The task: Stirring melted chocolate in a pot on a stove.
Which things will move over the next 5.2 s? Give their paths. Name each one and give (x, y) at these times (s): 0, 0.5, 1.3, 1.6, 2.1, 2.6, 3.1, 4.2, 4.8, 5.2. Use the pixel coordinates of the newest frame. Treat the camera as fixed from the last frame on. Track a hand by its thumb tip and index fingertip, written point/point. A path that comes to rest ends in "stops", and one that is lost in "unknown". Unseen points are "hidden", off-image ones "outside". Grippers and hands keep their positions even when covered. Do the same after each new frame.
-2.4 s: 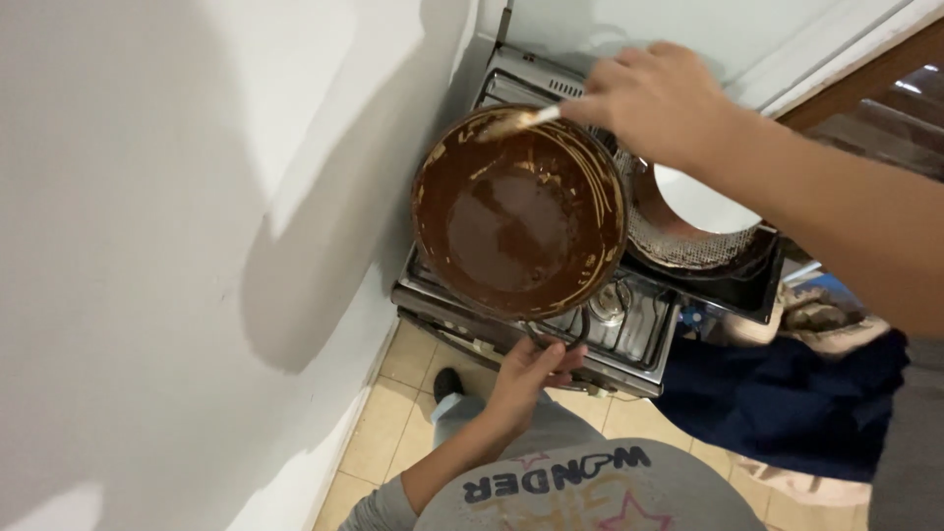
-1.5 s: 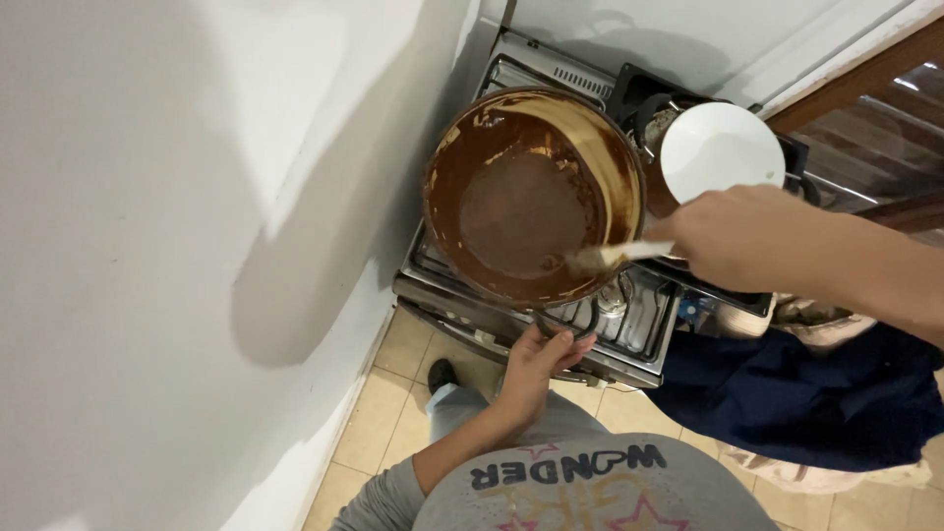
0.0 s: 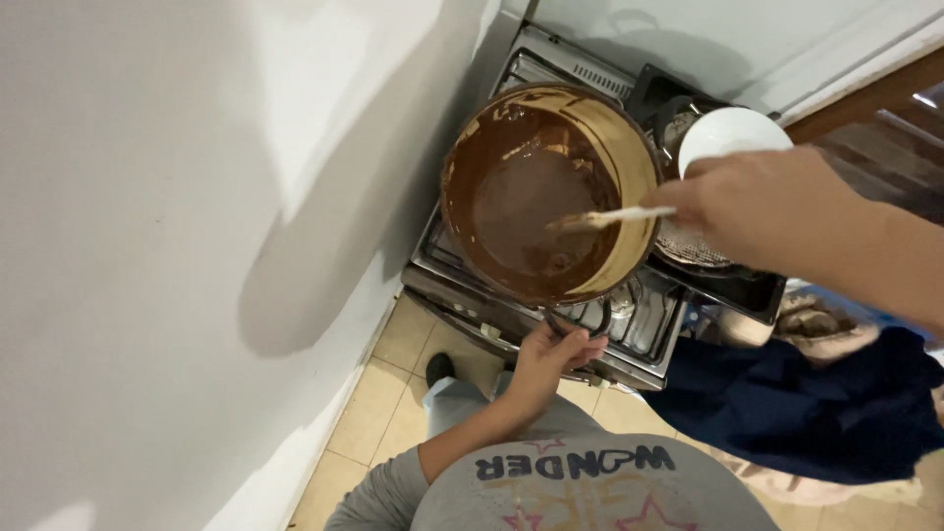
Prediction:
white-handled spatula: (617, 217) (545, 182) (538, 114) (535, 92) (626, 143) (488, 229) (538, 98) (630, 121) (650, 213) (596, 184)
left hand: (580, 336)/(582, 335) (567, 337)/(566, 338) (569, 338)/(561, 337) (566, 342)/(565, 337) (567, 339)/(563, 336) (579, 335)/(570, 335) (572, 343)/(567, 342) (572, 339)/(569, 337) stops
right hand: (688, 221)/(659, 203) (612, 166)/(576, 159) (508, 81)/(508, 92) (574, 46)/(564, 43) (694, 103)/(680, 110) (504, 193)/(510, 196) (568, 60)/(560, 65) (704, 101)/(666, 92) (697, 228)/(689, 200) (672, 171)/(644, 157)

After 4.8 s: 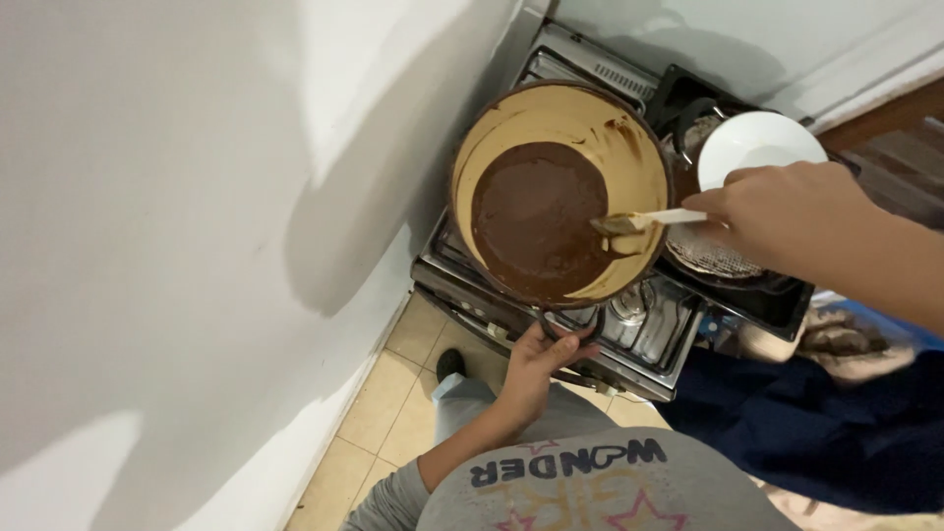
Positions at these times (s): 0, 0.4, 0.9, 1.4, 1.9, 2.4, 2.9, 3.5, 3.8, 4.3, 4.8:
white-handled spatula: (655, 220) (597, 188) (635, 164) (646, 178) (599, 90) (658, 121) (595, 98) (665, 257) (622, 295) (640, 290) (553, 295)
right hand: (702, 237)/(696, 208) (675, 178)/(648, 162) (702, 160)/(691, 144) (745, 167)/(697, 155) (684, 61)/(640, 53) (717, 103)/(709, 96) (679, 83)/(629, 66) (752, 261)/(734, 264) (696, 308)/(682, 305) (711, 319)/(697, 283) (644, 335)/(618, 283)

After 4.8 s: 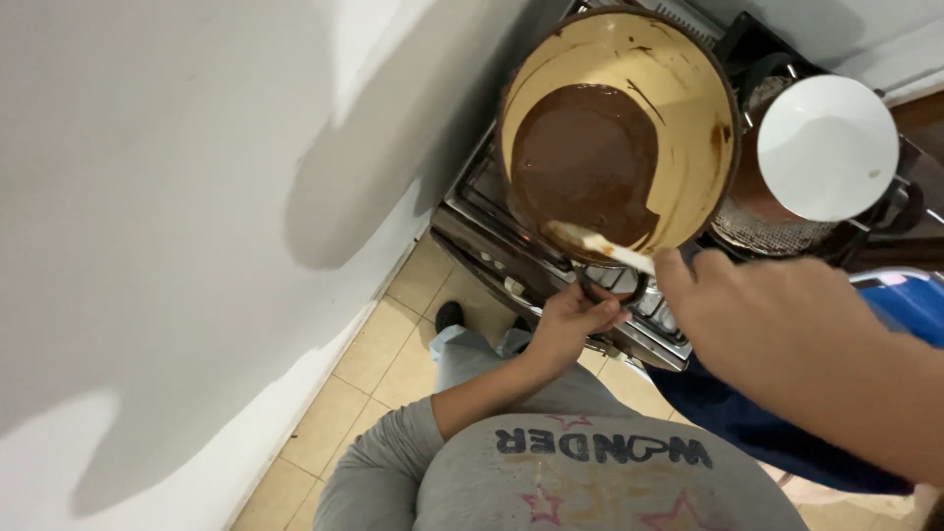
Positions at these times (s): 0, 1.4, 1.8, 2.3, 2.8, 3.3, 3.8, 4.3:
white-handled spatula: (608, 248) (618, 80) (596, 86) (626, 147) (601, 177) (609, 93) (557, 2) hidden
right hand: (706, 299)/(685, 241) (680, 116)/(667, 84) (656, 121)/(637, 89) (701, 154)/(672, 134) (685, 168)/(650, 152) (717, 76)/(677, 58) outside (546, 186)/(563, 182)

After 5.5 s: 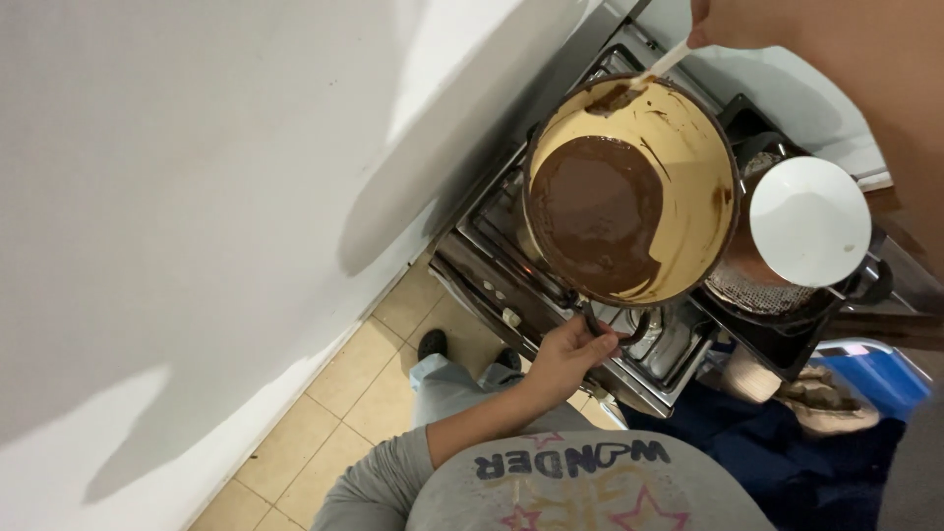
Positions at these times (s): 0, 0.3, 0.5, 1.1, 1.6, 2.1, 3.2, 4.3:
white-handled spatula: (652, 72) (651, 69) (664, 77) (610, 76) (606, 179) (602, 283) hidden (575, 214)
right hand: (720, 29)/(721, 24) (712, 24)/(715, 22) (704, 34)/(707, 33) (628, 56)/(637, 61) (576, 157)/(600, 156) (651, 296)/(653, 288) unknown

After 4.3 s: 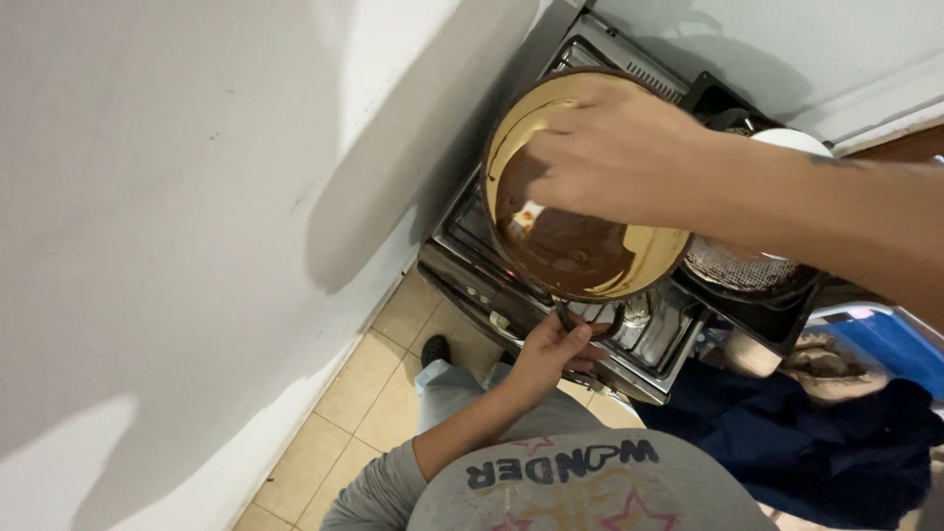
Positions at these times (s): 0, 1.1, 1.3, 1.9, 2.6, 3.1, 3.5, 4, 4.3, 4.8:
white-handled spatula: (527, 217) (695, 166) (697, 226) (683, 297) (722, 177) (688, 111) (706, 264) (686, 237) (687, 246) (619, 290)
right hand: (579, 173)/(575, 177) (768, 146)/(772, 147) (756, 229)/(758, 227) (783, 339)/(761, 317) (836, 199)/(804, 178) (778, 102)/(725, 88) (805, 288)/(759, 263) (763, 263)/(737, 239) (754, 272)/(745, 255) (675, 305)/(680, 317)

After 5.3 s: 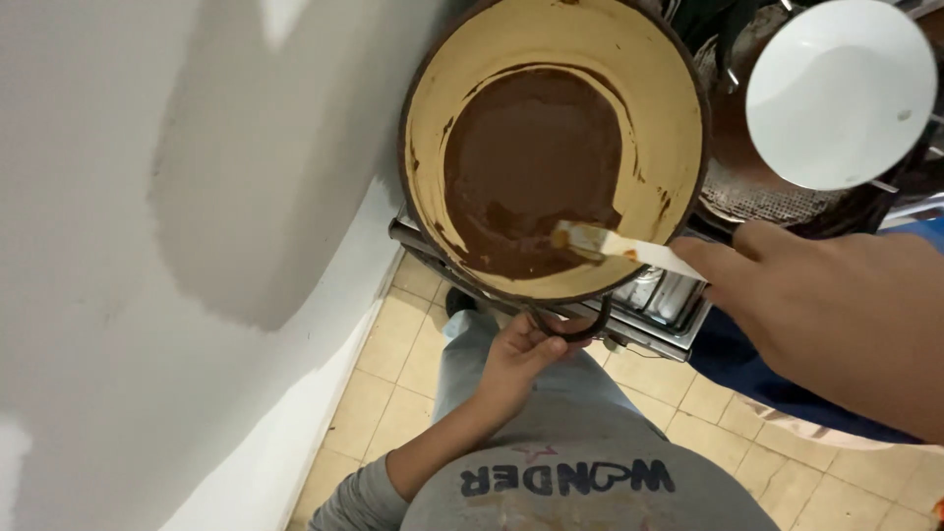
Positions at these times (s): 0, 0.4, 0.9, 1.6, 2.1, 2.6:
white-handled spatula: (634, 249) (672, 190) (626, 267) (509, 282) (547, 211) (671, 181)
right hand: (730, 292)/(697, 242) (776, 233)/(720, 171) (738, 324)/(686, 260) (586, 349)/(549, 278) (659, 247)/(622, 206) (799, 236)/(743, 173)

